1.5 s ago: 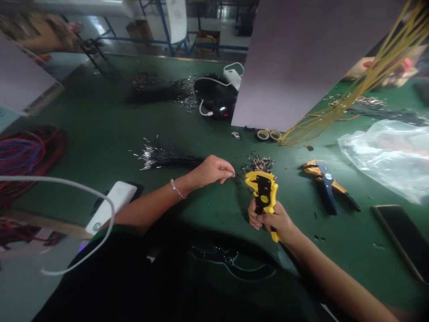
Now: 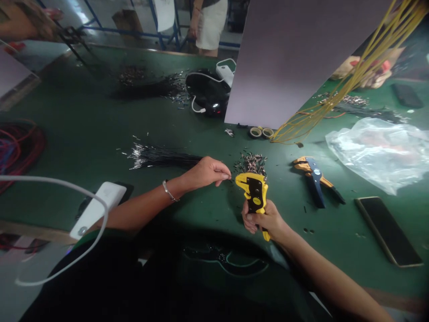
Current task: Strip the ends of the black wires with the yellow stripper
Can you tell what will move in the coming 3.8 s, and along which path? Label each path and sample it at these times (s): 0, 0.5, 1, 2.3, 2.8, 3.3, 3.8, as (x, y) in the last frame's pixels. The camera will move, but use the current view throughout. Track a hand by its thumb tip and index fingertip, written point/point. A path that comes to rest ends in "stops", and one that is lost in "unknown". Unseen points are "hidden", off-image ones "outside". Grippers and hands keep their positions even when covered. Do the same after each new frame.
yellow wire stripper: (255, 197) (254, 196) (256, 197) (266, 191) (264, 188) (254, 187) (257, 191)
thin black wire: (231, 178) (230, 177) (231, 178) (232, 170) (234, 173) (230, 168) (231, 172)
right hand: (246, 217)/(248, 214) (241, 211)/(243, 210) (244, 211)/(245, 210) (255, 213)/(249, 203) (252, 209)/(247, 195) (244, 210)/(238, 195) (250, 216)/(241, 203)

